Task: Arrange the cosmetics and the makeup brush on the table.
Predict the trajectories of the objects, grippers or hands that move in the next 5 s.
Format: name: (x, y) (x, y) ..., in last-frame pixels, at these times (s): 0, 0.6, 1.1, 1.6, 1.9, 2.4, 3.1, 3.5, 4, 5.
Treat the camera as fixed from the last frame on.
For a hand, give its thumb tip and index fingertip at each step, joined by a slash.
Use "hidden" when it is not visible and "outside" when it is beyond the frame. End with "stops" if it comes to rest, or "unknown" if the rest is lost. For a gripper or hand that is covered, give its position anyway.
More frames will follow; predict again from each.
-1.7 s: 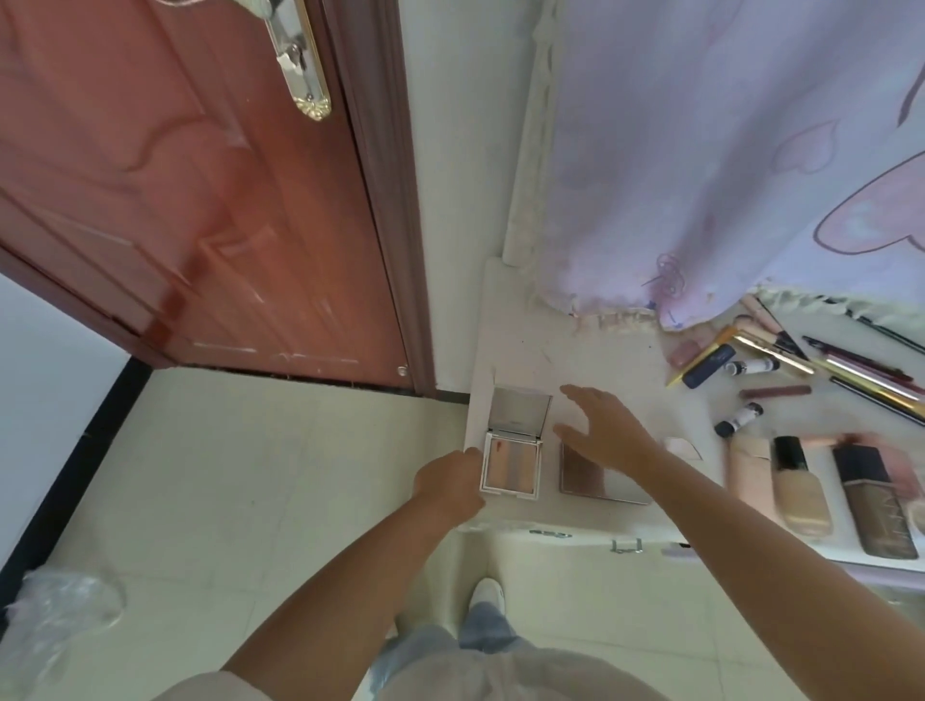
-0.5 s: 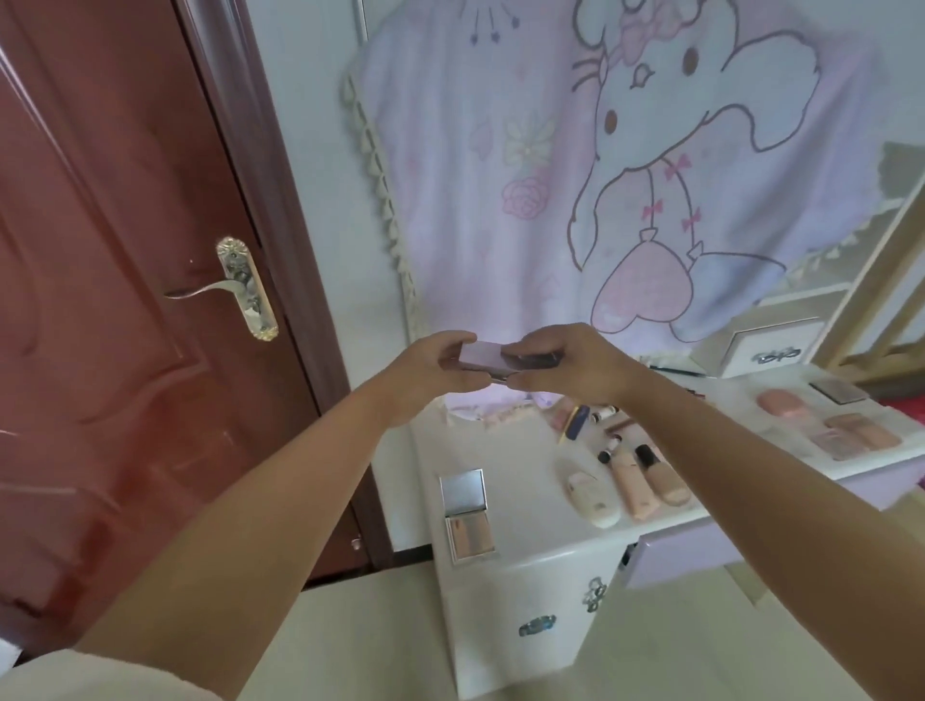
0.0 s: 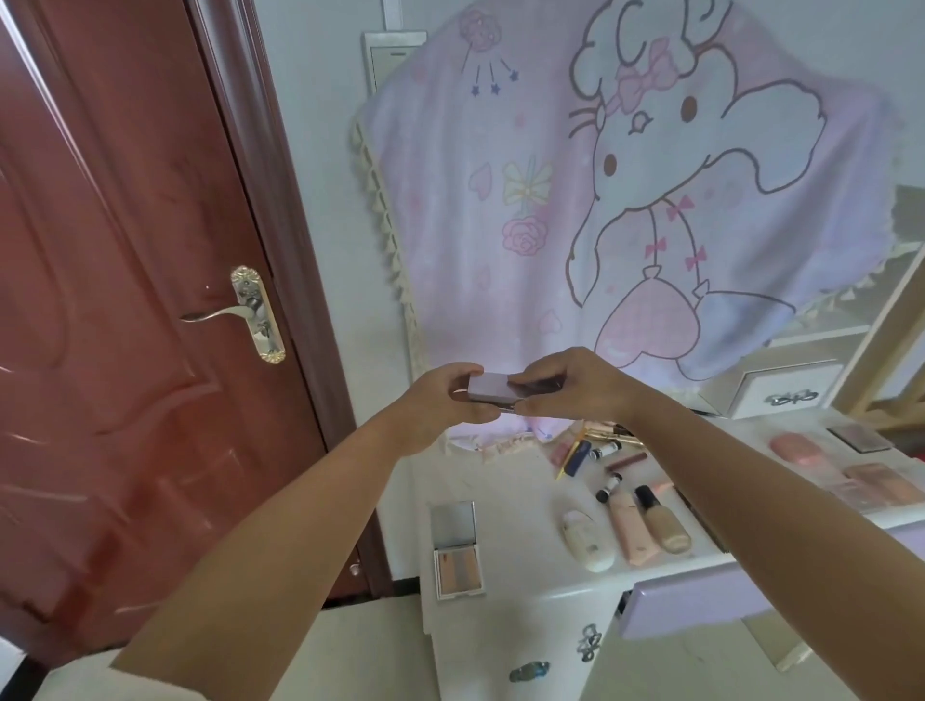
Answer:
silver mirrored powder compact: (509, 390) (532, 421) (530, 506) (524, 543) (522, 543) (530, 539) stops
white oval bottle: (585, 541) (585, 541) (585, 541) (585, 541) (585, 541) (586, 547) (627, 417) (627, 374) (620, 343) (608, 357)
left hand: (492, 416)/(490, 374) (503, 442)/(519, 403) (519, 544)/(494, 497) (515, 583)/(499, 574) (499, 586)/(494, 582) (516, 573)/(505, 572) (620, 434)/(598, 407) (624, 371)/(602, 365) (599, 339)/(601, 349) (585, 348)/(601, 361)
right hand: (512, 407)/(502, 388) (527, 406)/(514, 402) (534, 467)/(550, 486) (507, 506)/(507, 515) (507, 507)/(504, 513) (555, 538)/(568, 512) (640, 393)/(653, 409) (658, 368)/(671, 370) (645, 324)/(643, 325) (634, 356)/(625, 332)

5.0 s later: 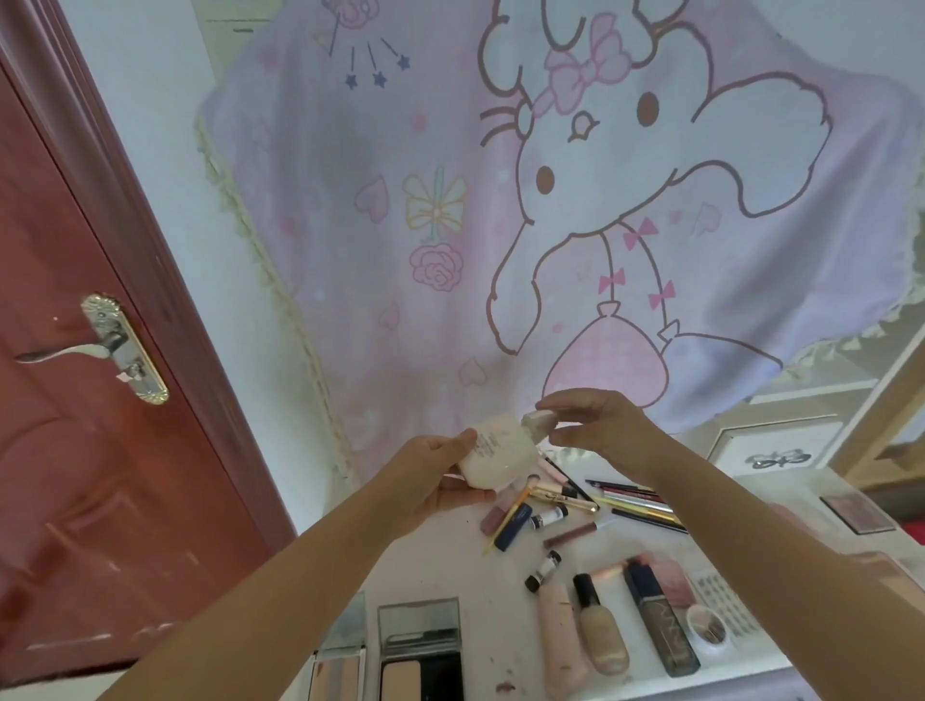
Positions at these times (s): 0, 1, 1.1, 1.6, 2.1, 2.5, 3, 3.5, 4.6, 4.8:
white oval bottle: (504, 449) (498, 627) (496, 646) (500, 656) (508, 658) stops
peach cosmetic tube: (561, 639) (561, 639) (561, 639) (561, 639) (561, 639) (562, 642) (572, 583) (594, 547) (550, 605) (555, 653)
left hand: (477, 434)/(495, 455) (488, 643)/(492, 654) (489, 669)/(491, 681) (491, 680)/outside outside outside (576, 623)/(530, 579) (589, 547)/(573, 538) (542, 592)/(554, 608) (546, 641)/(552, 647)
right hand: (549, 441)/(533, 412) (506, 592)/(494, 580) (497, 608)/(481, 597) (501, 616)/(483, 615) (540, 597)/(546, 578) (537, 608)/(543, 588) (547, 559)/(547, 549) (576, 502)/(582, 522) (568, 568)/(560, 558) (571, 612)/(553, 595)

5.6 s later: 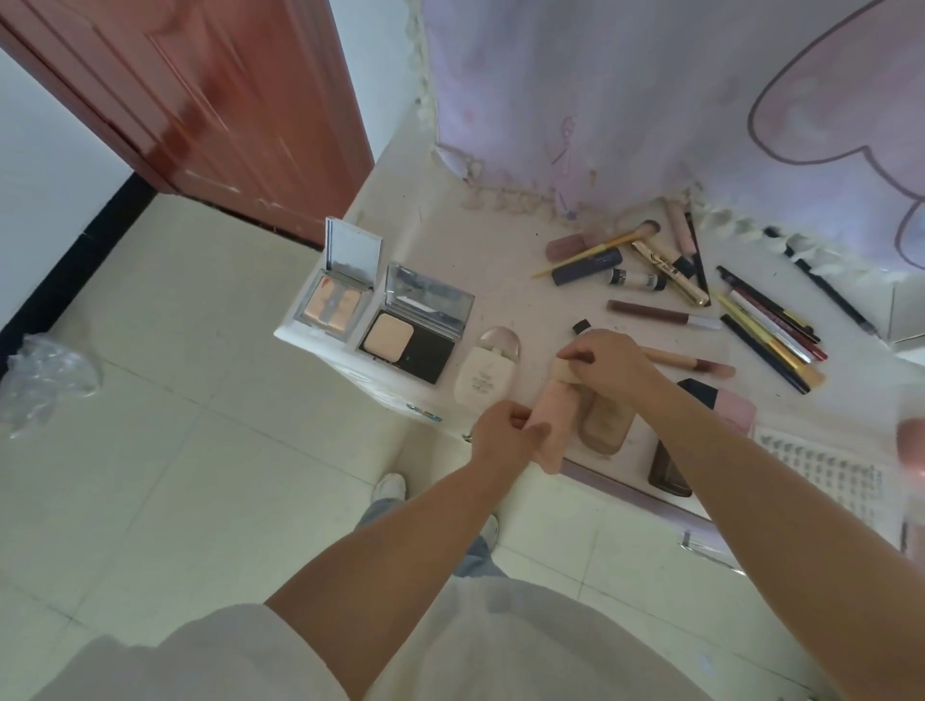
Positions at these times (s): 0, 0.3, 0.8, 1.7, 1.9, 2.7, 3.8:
white oval bottle: (487, 370) (487, 370) (487, 370) (508, 360) (511, 360) (504, 374) (504, 374)
peach cosmetic tube: (554, 418) (551, 414) (552, 400) (570, 407) stops
beige foundation bottle with black cap: (606, 422) (606, 422) (606, 422) (615, 409) (618, 409) (729, 421) hidden
left hand: (546, 426)/(536, 421) (542, 423)/(531, 423) (542, 410)/(517, 424) (518, 376)/(496, 350) (521, 372)/(500, 341) (676, 428)/(681, 382) outside
right hand: (573, 356)/(553, 349) (575, 356)/(562, 350) (603, 342)/(587, 330) (612, 385)/(645, 355) (610, 365)/(643, 350) (760, 382)/(759, 418) outside

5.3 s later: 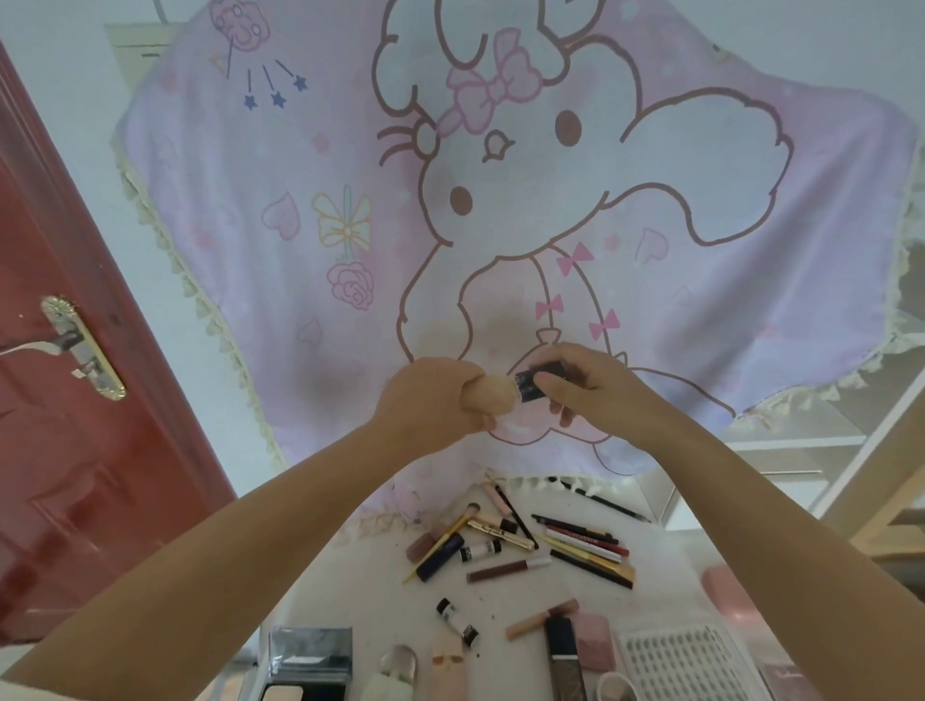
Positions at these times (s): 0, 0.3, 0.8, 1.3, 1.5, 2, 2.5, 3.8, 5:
beige foundation bottle with black cap: (506, 390) (511, 400) (523, 447) (534, 474) (511, 508) (506, 662) (502, 671) stops
dark square foundation bottle: (564, 661) (564, 661) (564, 661) (564, 661) (564, 661) (564, 661) (567, 683) (621, 589) (542, 586)
left hand: (498, 411)/(484, 380) (503, 417)/(491, 384) (513, 470)/(504, 437) (528, 500)/(517, 475) (514, 542)/(503, 522) (518, 686)/(512, 663) (509, 690)/(504, 659) (585, 600)/(573, 563) (518, 613)/(515, 586)
right hand: (529, 376)/(522, 379) (543, 375)/(532, 390) (554, 448)/(546, 428) (581, 471)/(581, 422) (599, 516)/(590, 519) (566, 697)/(583, 643) (541, 653)/(566, 612) (638, 626)/(647, 580) (565, 604)/(550, 560)

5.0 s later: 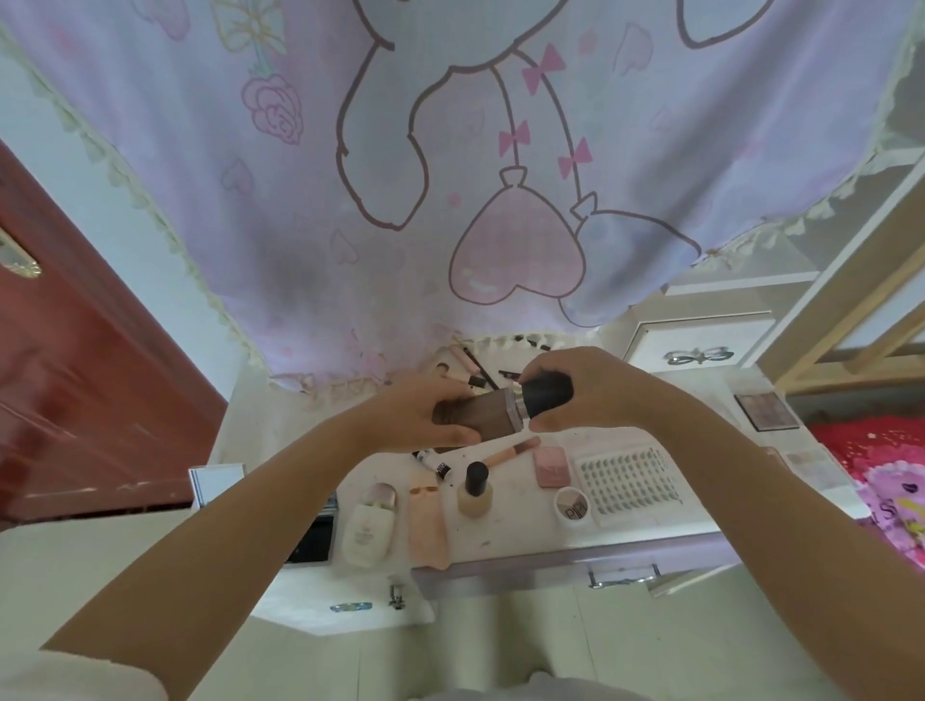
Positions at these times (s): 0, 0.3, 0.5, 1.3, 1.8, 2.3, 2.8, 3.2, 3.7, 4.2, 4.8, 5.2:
dark square foundation bottle: (503, 408) (524, 440) (534, 462) (520, 481) stops
round concealer pot: (571, 506) (571, 506) (571, 506) (571, 506) (571, 506) (571, 506) (580, 485) (613, 535) (642, 536) (630, 541) (558, 548) (559, 534)
round clear lid with lettering: (571, 504) (571, 504) (571, 504) (571, 504) (571, 504) (571, 504) (581, 484) (609, 534) (643, 534) (645, 537) (626, 497) (584, 506)
left hand: (481, 435)/(479, 415) (497, 458)/(498, 439) (503, 482)/(513, 457) (410, 514)/(402, 497) (431, 536)/(433, 507) (480, 452)/(473, 438) (499, 492)/(496, 475) (628, 517)/(588, 519) (663, 514)/(619, 533) (613, 505)/(621, 540) (542, 536)/(563, 552) (535, 532)/(579, 541)
right hand: (524, 421)/(511, 387) (511, 454)/(520, 431) (525, 475)/(541, 462) (506, 493)/(483, 479) (484, 475)/(497, 462) (580, 474)/(589, 466) (567, 498)/(564, 469) (603, 513)/(608, 549) (624, 511)/(637, 553) (623, 514)/(621, 537) (614, 517)/(613, 483) (588, 515)/(561, 480)

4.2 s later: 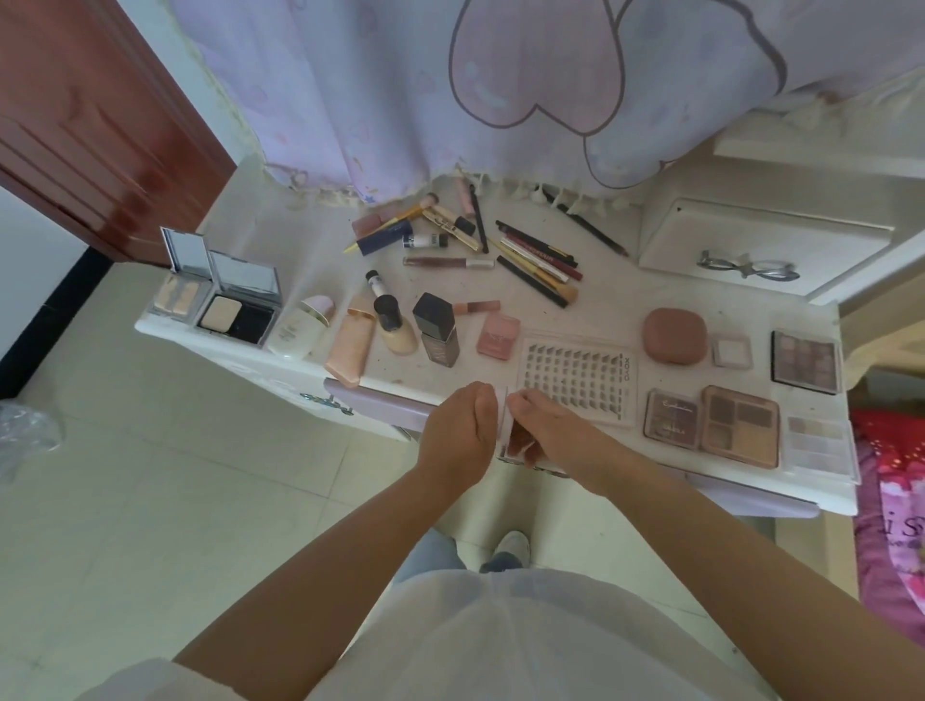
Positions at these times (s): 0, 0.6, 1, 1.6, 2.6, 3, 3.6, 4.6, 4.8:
round concealer pot: (500, 421) (459, 408) (470, 398) (460, 394) (456, 382) (456, 382) hidden hidden hidden
round clear lid with lettering: (506, 421) (530, 382) (502, 381) (492, 377) (490, 373) (490, 373) hidden hidden hidden
small pink blush compact: (499, 335) (499, 335) (499, 335) (499, 335) (494, 330) (502, 331) (520, 370) (517, 362) (519, 376)
left hand: (490, 378)/(494, 417) (445, 392)/(463, 415) (450, 388)/(483, 411) (433, 387)/(454, 406) (433, 398)/(442, 395) (421, 391)/(421, 383) (505, 376)/(513, 366) (502, 390)/(504, 348) (500, 399)/(506, 354)
right hand: (504, 393)/(492, 414) (517, 399)/(532, 367) (508, 392)/(501, 352) (507, 393)/(499, 368) (482, 338)/(485, 309) (491, 346)/(483, 332) (517, 402)/(507, 349) (516, 393)/(512, 357) (523, 390)/(519, 363)

